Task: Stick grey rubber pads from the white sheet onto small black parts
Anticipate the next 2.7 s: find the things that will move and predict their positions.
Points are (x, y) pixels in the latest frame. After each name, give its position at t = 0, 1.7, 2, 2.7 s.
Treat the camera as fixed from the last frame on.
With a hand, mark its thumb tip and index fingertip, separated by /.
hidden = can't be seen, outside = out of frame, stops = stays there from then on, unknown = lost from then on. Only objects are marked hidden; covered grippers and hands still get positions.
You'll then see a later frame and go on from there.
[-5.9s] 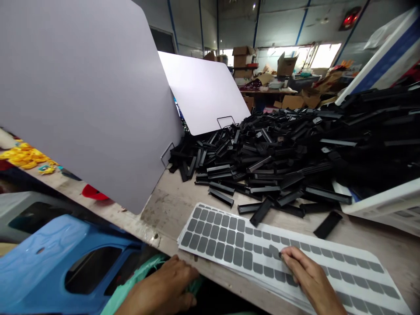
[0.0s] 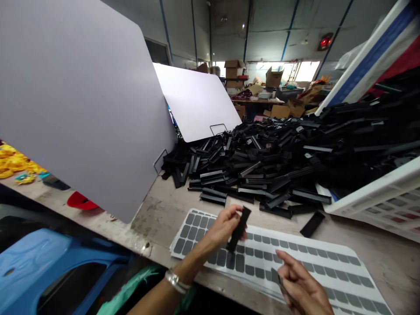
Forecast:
black plastic part: (238, 229) (250, 281) (229, 266) (206, 263)
grey rubber pad: (275, 276) (254, 278) hidden hidden
left hand: (243, 215)/(246, 214) (270, 305)/(269, 298) (249, 271)/(247, 290) (232, 289)/(240, 278)

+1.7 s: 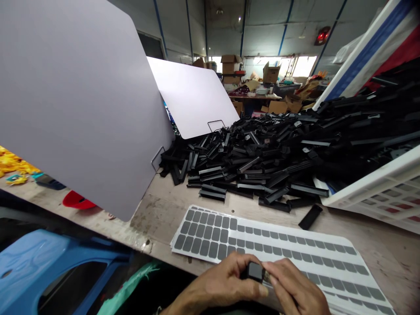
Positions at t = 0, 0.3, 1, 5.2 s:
black plastic part: (251, 273) (230, 260) (207, 259) hidden
black plastic part: (212, 195) (212, 195) (212, 195) (248, 290)
left hand: (271, 295)/(269, 289) (250, 264)/(248, 282) (233, 281)/(241, 271) (267, 313)/(261, 294)

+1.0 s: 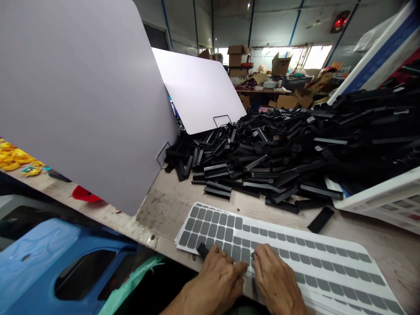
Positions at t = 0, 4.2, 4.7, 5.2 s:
black plastic part: (217, 192) (257, 298) (209, 285) hidden
left hand: (238, 282)/(246, 271) outside/(268, 300) (231, 294)/(232, 303) (200, 278)/(207, 267)

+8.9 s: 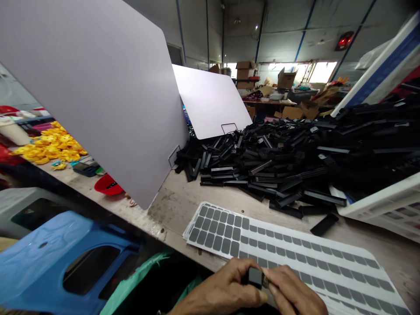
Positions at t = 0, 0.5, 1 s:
black plastic part: (252, 278) (252, 272) (213, 239)
left hand: (265, 305)/(264, 293) (267, 284)/(266, 279) (240, 249)/(241, 259)

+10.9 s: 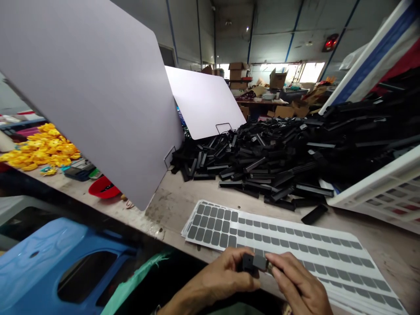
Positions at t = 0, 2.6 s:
small metal blade: (270, 267) (257, 256)
left hand: (259, 287)/(257, 275) (191, 278)/(196, 286)
right hand: (276, 270)/(264, 259) (260, 255)/(256, 252)

